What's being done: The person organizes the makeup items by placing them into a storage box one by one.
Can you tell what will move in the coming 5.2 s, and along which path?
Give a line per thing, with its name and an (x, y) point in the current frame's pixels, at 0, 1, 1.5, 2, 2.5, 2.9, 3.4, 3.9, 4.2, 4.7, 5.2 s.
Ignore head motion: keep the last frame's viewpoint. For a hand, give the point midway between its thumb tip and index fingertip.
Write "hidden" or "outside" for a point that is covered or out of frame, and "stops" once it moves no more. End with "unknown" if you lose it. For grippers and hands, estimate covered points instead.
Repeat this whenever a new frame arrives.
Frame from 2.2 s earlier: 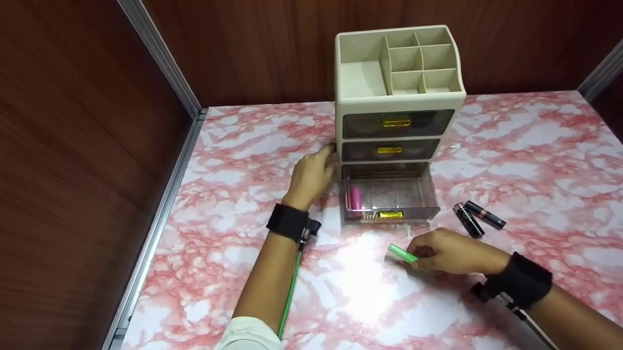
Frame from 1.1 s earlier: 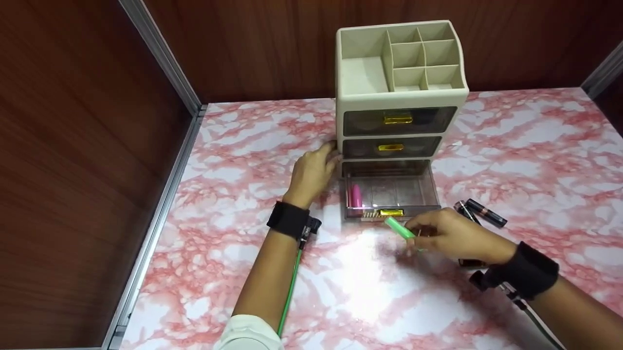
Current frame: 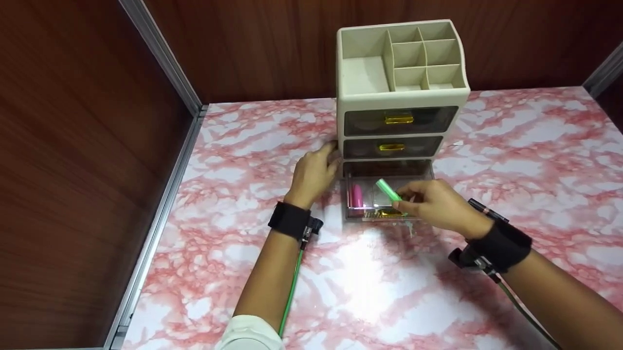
green lip balm tube: (389, 192) (371, 190) (369, 191) stops
plain black lipstick: (476, 262) (476, 262) (476, 262) (476, 262) (476, 262) (476, 262) (476, 262) (476, 262) (477, 260) (461, 242) (457, 224)
right hand: (399, 201) (380, 190) (374, 188) (372, 187) (372, 187) (371, 185) (419, 181) (469, 248) (481, 262) (463, 243) (461, 214)

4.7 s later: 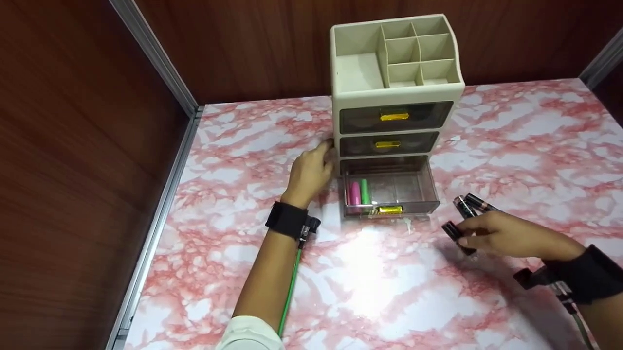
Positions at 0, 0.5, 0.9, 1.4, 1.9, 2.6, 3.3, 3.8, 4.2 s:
plain black lipstick: (458, 237) (454, 220) (446, 213) (431, 195) (417, 181) (390, 186) (378, 190) (375, 192) (373, 192)
right hand: (461, 238) (458, 209) (450, 205) (441, 191) (422, 166) (395, 169) (379, 179) stops

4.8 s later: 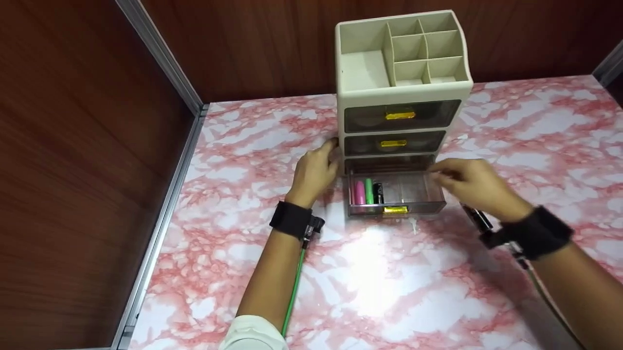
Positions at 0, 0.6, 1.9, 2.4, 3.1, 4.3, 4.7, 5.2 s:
black lipstick with clear silvery end: (479, 218) (474, 212) (465, 179) (455, 179) (415, 177) (391, 188) stops
right hand: (433, 173) (479, 212) (466, 183) (455, 168) (417, 165) (391, 181) stops

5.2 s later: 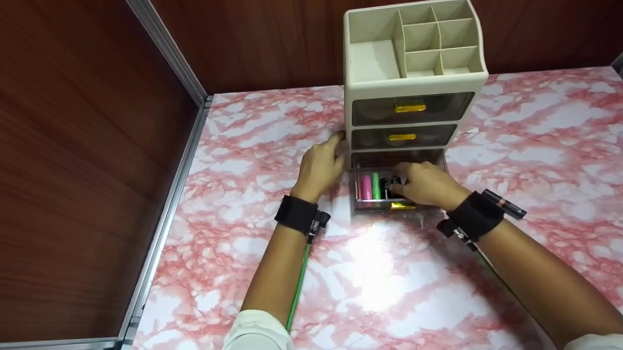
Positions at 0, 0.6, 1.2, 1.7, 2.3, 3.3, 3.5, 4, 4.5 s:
black lipstick with copper band: (505, 203) (505, 203) (505, 203) (505, 203) (502, 204) (498, 195) (496, 194) (484, 193) (467, 187)
right hand: (397, 177) (397, 175) (429, 162) (483, 166) (508, 188) (499, 198) (496, 188) (483, 178) (462, 170)

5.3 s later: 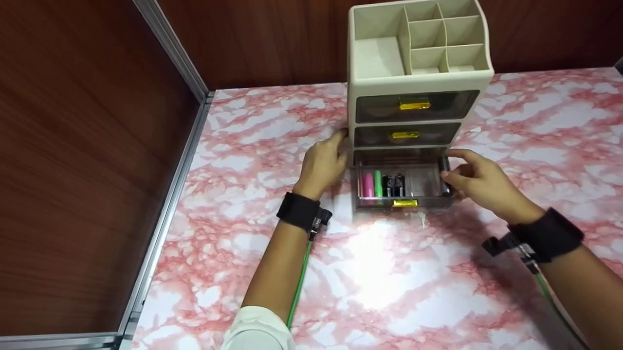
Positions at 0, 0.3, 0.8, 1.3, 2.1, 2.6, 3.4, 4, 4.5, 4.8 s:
black lipstick with copper band: (445, 177) (426, 175) (407, 181) stops
beige makeup tube: hidden hidden hidden hidden hidden hidden (324, 174) (331, 164) (362, 172) (384, 170)
left hand: (351, 139) (351, 139) (351, 138) (351, 139) (352, 138) (351, 138) (328, 136) (336, 163) (375, 158) (394, 154)
right hand: (445, 160) (424, 162) (409, 175) (412, 178) (417, 165) (468, 132) (454, 142) stops

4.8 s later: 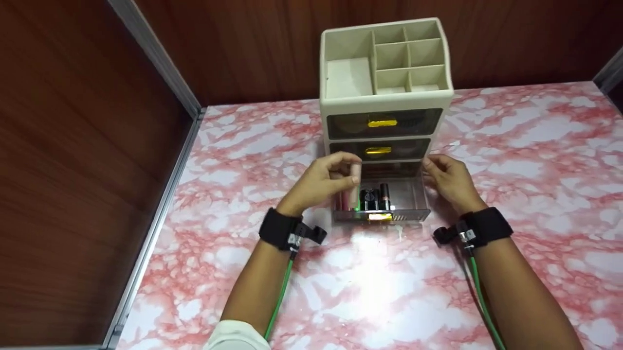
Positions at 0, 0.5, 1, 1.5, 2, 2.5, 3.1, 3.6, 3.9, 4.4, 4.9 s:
beige makeup tube: (353, 185) (368, 186) (377, 185) (377, 191) (386, 189) (387, 191) (394, 192) (403, 194) hidden hidden hidden
left hand: (365, 170) (375, 168) (372, 177) (380, 180) (395, 180) (391, 184) (390, 191) (399, 195) (406, 198) (401, 198) (400, 197)

